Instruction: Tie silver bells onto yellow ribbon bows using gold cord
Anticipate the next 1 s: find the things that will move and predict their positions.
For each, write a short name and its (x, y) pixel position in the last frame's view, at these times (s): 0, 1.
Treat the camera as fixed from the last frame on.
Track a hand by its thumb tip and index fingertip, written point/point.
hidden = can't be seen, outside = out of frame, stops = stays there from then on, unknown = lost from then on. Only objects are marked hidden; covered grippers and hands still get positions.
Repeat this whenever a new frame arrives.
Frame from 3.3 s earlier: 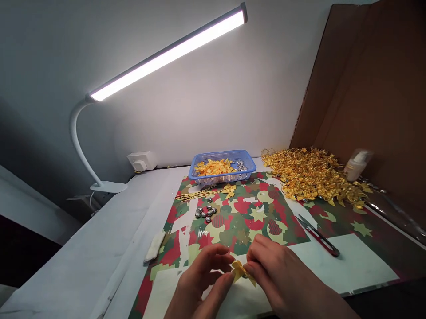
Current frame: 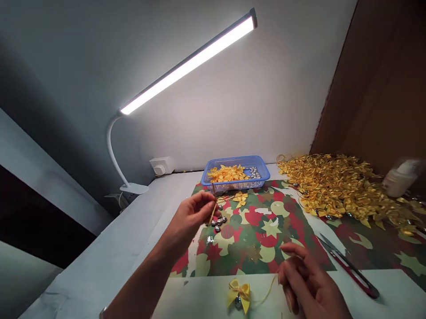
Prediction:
gold cord piece: (214, 207) (257, 294)
left hand: (218, 200)/(219, 204) (238, 314)/(253, 306)

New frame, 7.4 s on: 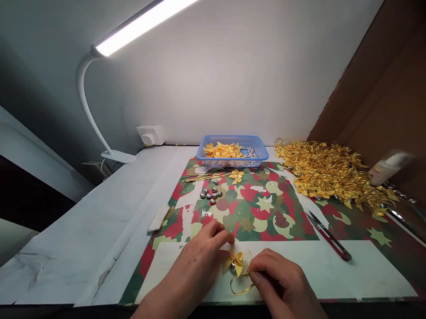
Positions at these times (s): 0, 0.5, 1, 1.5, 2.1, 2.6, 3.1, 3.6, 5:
yellow ribbon bow: (235, 261) (241, 257) (245, 261) (243, 254) (246, 258) (243, 259) (245, 265) (238, 265) (234, 262)
small silver bell: (232, 268) (235, 265) (238, 263) (242, 259) hidden hidden hidden (240, 258) (231, 272)
gold cord piece: (240, 285) (239, 280) (243, 278) (245, 280) (245, 278) (242, 275) (240, 276) (236, 271) (226, 279)
left hand: (220, 249)/(233, 249) (229, 252)/(236, 259) (226, 265)/(247, 261) (225, 256)/(243, 265) (237, 268)/(243, 278) (236, 264)/(235, 249) (238, 268)/(237, 255) (239, 263)/(239, 274) (229, 261)/(221, 272)
right hand: (254, 272)/(252, 288) (256, 269)/(250, 282) (256, 262)/(249, 273) (261, 267)/(257, 281) (255, 262)/(248, 274) (253, 265)/(248, 277) (250, 270)/(248, 278) (244, 262)/(245, 276) (248, 274)/(240, 282)

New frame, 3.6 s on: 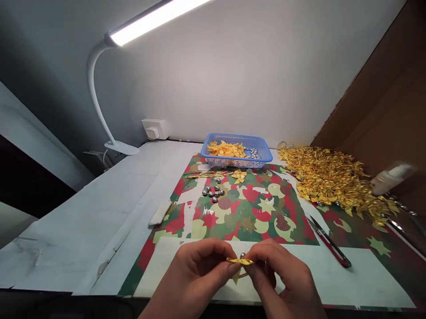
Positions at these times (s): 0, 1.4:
small silver bell: (243, 256) (234, 269)
gold cord piece: (238, 269) (229, 277)
left hand: (242, 261)/(241, 272) (233, 259)/(224, 269)
right hand: (246, 261)/(246, 275) (250, 273)/(243, 280)

